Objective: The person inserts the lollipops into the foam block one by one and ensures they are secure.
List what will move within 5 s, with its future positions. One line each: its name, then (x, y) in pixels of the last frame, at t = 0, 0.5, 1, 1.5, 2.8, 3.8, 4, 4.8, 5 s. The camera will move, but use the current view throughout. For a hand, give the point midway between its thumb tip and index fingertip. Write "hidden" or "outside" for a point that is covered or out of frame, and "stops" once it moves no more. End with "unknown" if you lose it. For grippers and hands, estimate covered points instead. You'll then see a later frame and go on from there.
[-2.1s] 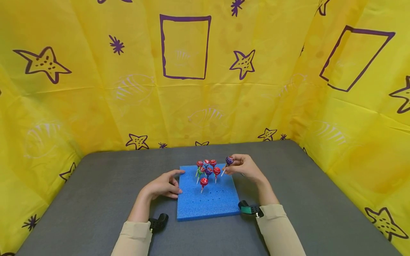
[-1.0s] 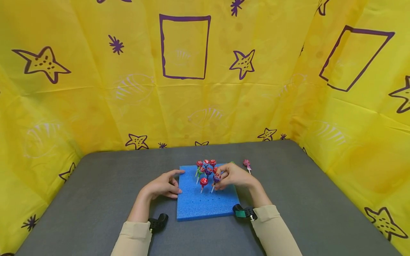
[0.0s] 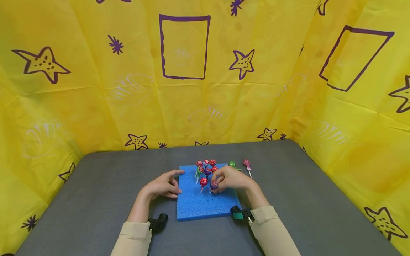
pink lollipop: (247, 164) (247, 164) (247, 164) (247, 164) (247, 164) (247, 164) (247, 165) (247, 155) (245, 154)
right hand: (211, 189) (211, 190) (213, 186) (227, 173) (249, 164) (248, 169) (249, 169) (247, 159) (245, 159)

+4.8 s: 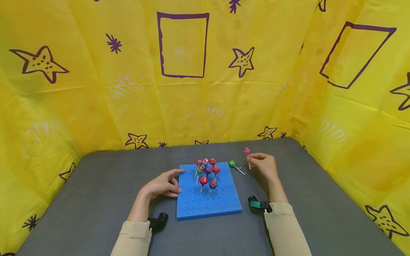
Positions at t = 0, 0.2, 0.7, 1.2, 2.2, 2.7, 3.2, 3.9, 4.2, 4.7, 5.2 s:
pink lollipop: (247, 154) (245, 153) (236, 156) (229, 162) (222, 177) (221, 178) (219, 181) stops
right hand: (248, 158) (245, 158) (235, 163) (226, 169) (220, 183) (218, 184) (217, 186) (220, 179) (226, 166) (235, 164) (235, 167)

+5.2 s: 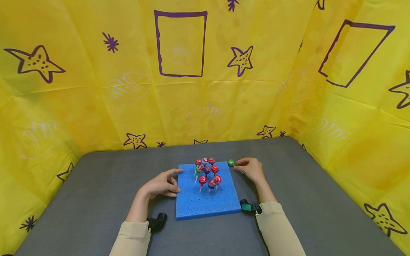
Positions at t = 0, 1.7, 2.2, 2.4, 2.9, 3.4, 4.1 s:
right hand: (234, 166) (234, 162) (232, 162) (230, 163) (227, 166) (224, 173) unknown

